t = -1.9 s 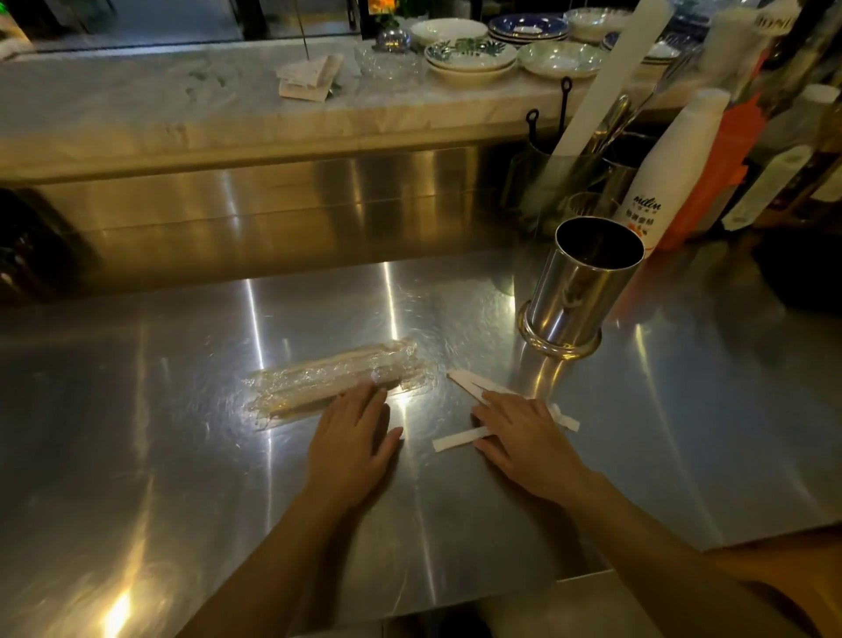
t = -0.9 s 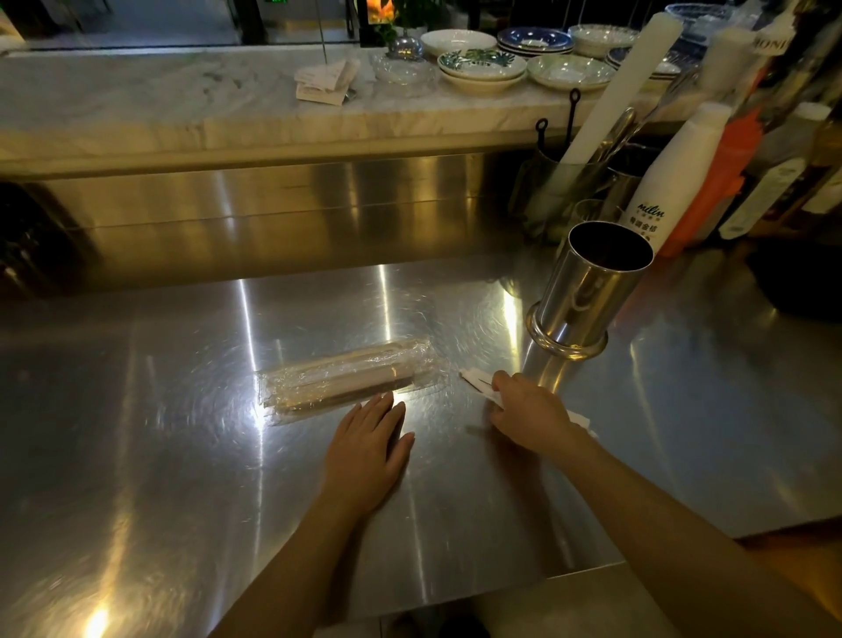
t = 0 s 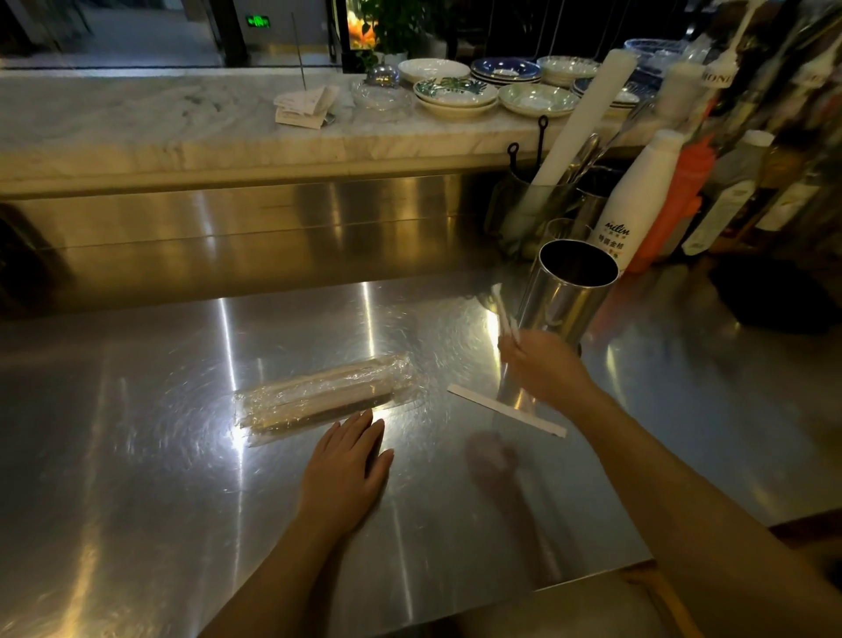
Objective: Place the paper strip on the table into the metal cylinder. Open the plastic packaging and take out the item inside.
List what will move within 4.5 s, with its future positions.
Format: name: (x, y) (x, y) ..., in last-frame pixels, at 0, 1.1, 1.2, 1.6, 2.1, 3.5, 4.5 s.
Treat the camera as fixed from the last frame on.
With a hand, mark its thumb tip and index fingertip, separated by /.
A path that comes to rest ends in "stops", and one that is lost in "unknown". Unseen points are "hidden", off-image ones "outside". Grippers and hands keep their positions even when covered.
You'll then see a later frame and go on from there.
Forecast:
white paper-wrapped straw: (508, 410) (508, 410) (508, 410) (520, 453) (523, 278) hidden hidden
bundle of paper-wrapped straws: (325, 397) (325, 397) (325, 397) (325, 397) (325, 397) (343, 385) (354, 409)
clear plastic bag: (325, 396) (325, 396) (325, 396) (325, 396) (325, 396) (343, 385) (349, 395)
left hand: (389, 450)/(379, 417) (389, 447)/(381, 416) (389, 447)/(381, 417) (389, 447)/(381, 418) (389, 447)/(380, 414) (332, 400)/(313, 357) (258, 368)/(255, 377)
right hand: (501, 332)/(506, 367) (503, 289)/(498, 281) (478, 340)/(475, 325) (477, 421)/(474, 400) (518, 266)/(521, 255) (379, 391)/(370, 356) (403, 322)/(398, 331)

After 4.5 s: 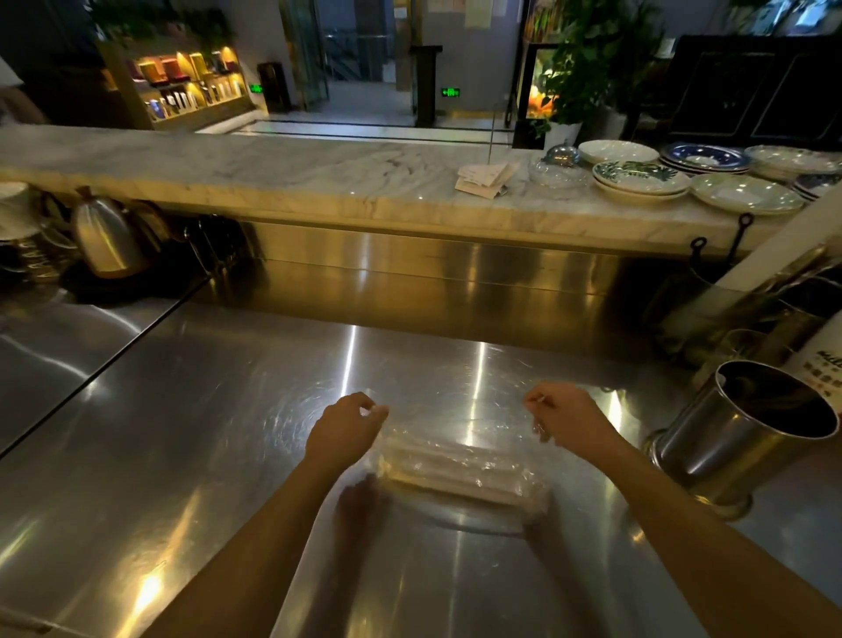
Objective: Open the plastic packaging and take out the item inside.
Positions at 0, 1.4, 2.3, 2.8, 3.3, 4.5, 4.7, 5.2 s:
bundle of paper-wrapped straws: (459, 474) (453, 452) (476, 466) (472, 458) (477, 445) (466, 484) (469, 505) (472, 533)
clear plastic bag: (458, 458) (490, 447) (476, 513) (480, 520) (485, 512) (380, 452) (394, 442) (440, 445)
left hand: (385, 404)/(380, 411) (481, 432)/(463, 456) (464, 486)/(470, 455) (454, 491)/(459, 455) (459, 492)/(469, 464) (474, 445)/(448, 456) (480, 503)/(466, 448) (487, 517)/(492, 475)
right hand: (531, 401)/(523, 409) (442, 476)/(450, 444) (494, 449)/(482, 426) (494, 482)/(483, 442) (513, 441)/(511, 415) (456, 522)/(465, 523) (482, 483)/(476, 476) (510, 434)/(524, 436)

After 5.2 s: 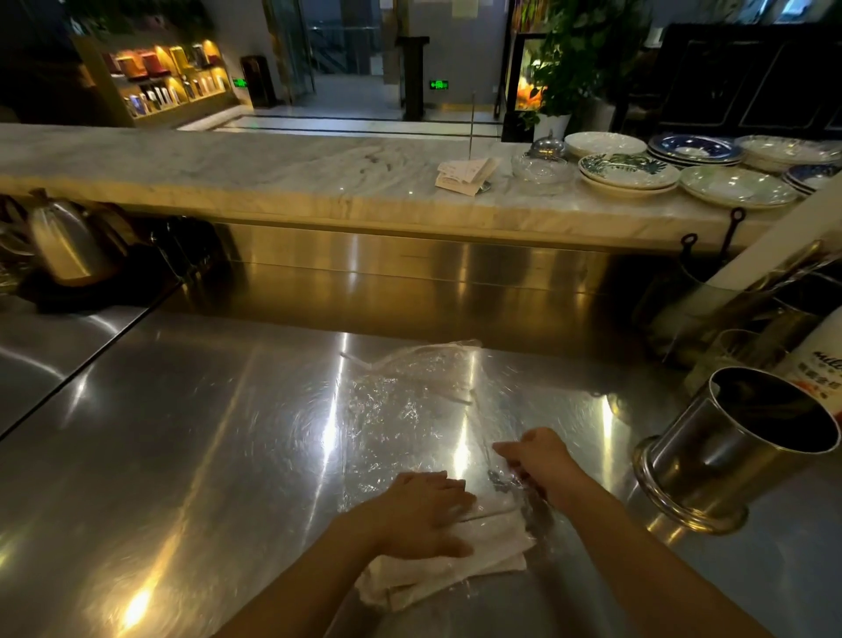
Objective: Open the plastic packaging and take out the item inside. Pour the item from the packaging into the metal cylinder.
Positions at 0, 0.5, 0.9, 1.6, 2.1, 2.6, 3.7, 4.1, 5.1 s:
bundle of paper-wrapped straws: (454, 555) (438, 544) (450, 527) (471, 429) (573, 420) (583, 437) (506, 461) (509, 470) (627, 368)
clear plastic bag: (421, 460) (419, 460) (419, 428) (452, 349) (486, 358) (495, 381) (504, 387) (508, 405) (623, 270)
left hand: (469, 540)/(475, 491) (475, 397)/(520, 390) (475, 328)/(477, 332) (464, 241)/(473, 247) (406, 298)/(416, 287) (463, 329)/(464, 329) (452, 321)/(454, 321) (532, 346)/(529, 349) (724, 129)/(729, 130)
right hand: (494, 446)/(510, 447) (477, 444)/(473, 447) (501, 443)/(501, 435) (568, 412)/(567, 405) (640, 352)/(637, 349) (642, 372)/(636, 371) (678, 341)/(672, 341) (682, 361)/(677, 362) (742, 417)/(738, 414)

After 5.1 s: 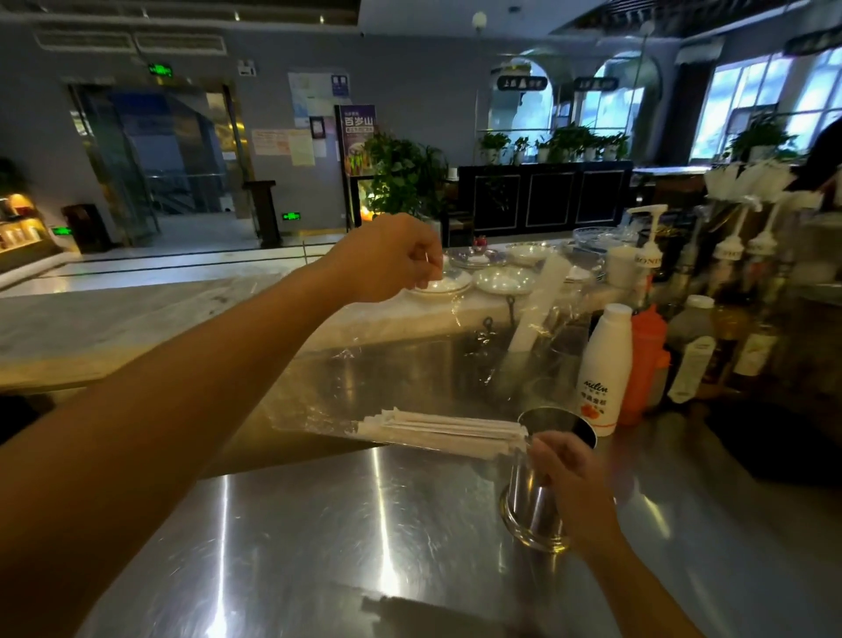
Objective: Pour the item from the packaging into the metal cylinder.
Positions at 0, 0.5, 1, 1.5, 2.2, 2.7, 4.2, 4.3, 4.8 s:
bundle of paper-wrapped straws: (443, 433) (591, 424) (799, 507) (775, 457) (700, 422) (597, 434) (540, 430) stops
clear plastic bag: (421, 362) (605, 324) (818, 373) (736, 329) (655, 302) (634, 304) (538, 293) (539, 294) (548, 258)
left hand: (441, 270)/(443, 270) (627, 229)/(621, 227) (839, 266)/(825, 261) (698, 243)/(689, 242) (596, 251)/(596, 251) (568, 259)/(571, 259) (464, 261)/(466, 260) (460, 262)/(461, 263) (441, 232)/(442, 239)
right hand: (532, 445)/(527, 443) (721, 460)/(711, 454) outside outside outside outside (657, 318)/(652, 319) (651, 318)/(647, 317) (693, 244)/(701, 239)

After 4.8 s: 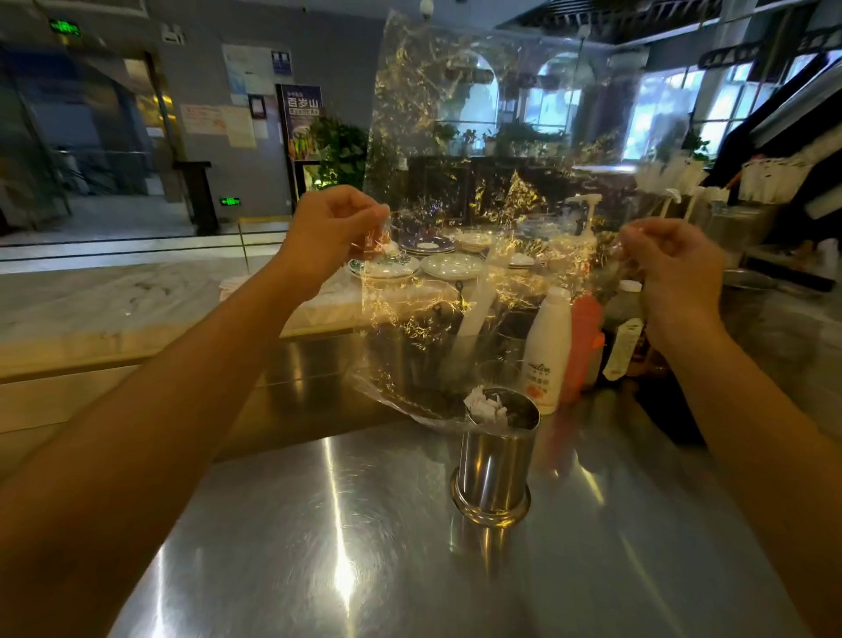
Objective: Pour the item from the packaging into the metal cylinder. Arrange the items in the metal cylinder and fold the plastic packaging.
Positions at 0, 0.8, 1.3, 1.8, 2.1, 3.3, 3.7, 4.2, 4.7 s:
clear plastic bag: (493, 237) (361, 446) (327, 616) stops
left hand: (385, 208)/(387, 216) (252, 432)/(262, 416) (271, 637)/(231, 602) (272, 589)/(252, 560) (385, 480)/(374, 459) (486, 402)/(478, 383) (482, 398)/(478, 389) (400, 409)/(386, 382) (241, 578)/(224, 552)
right hand: (625, 225)/(632, 220) (434, 418)/(435, 381) (375, 576)/(395, 523) (398, 552)/(401, 512) (432, 460)/(427, 433) (492, 395)/(488, 389) (484, 409)/(480, 399) (432, 390)/(426, 374) (399, 521)/(403, 522)

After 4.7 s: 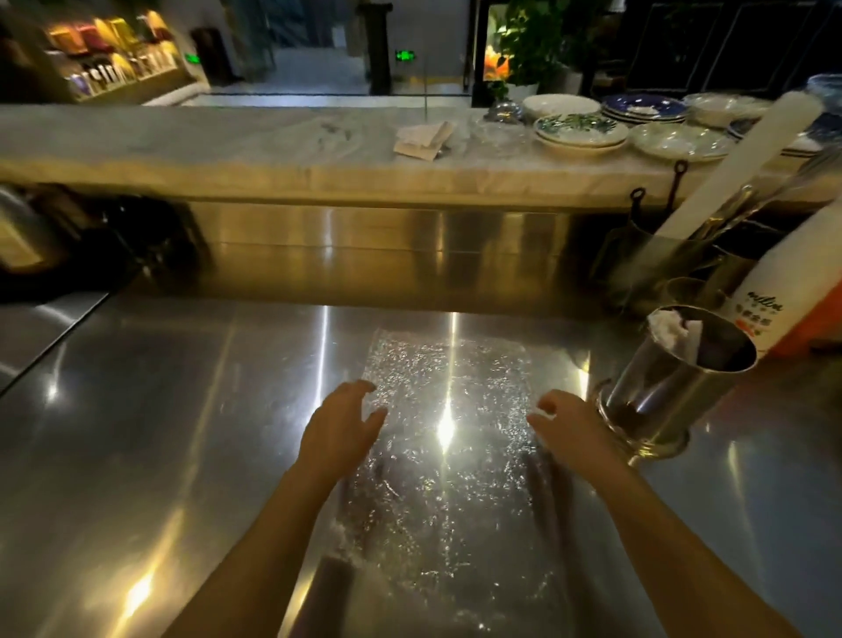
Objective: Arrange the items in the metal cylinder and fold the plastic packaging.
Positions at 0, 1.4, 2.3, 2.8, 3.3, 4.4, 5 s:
clear plastic bag: (447, 467) (459, 257) (432, 259) (470, 245) (497, 155) (525, 248) (522, 268)
left hand: (385, 405)/(374, 381) (318, 257)/(325, 242) (380, 132)/(398, 105) (442, 9)/outside (450, 115)/(439, 98) (381, 188)/(394, 197) (511, 250)/(522, 249)
right hand: (530, 412)/(533, 414) (585, 281)/(569, 260) (659, 174)/(647, 161) (549, 187)/(544, 176) (599, 109)/(594, 81) (632, 166)/(620, 166) (546, 223)/(529, 77)

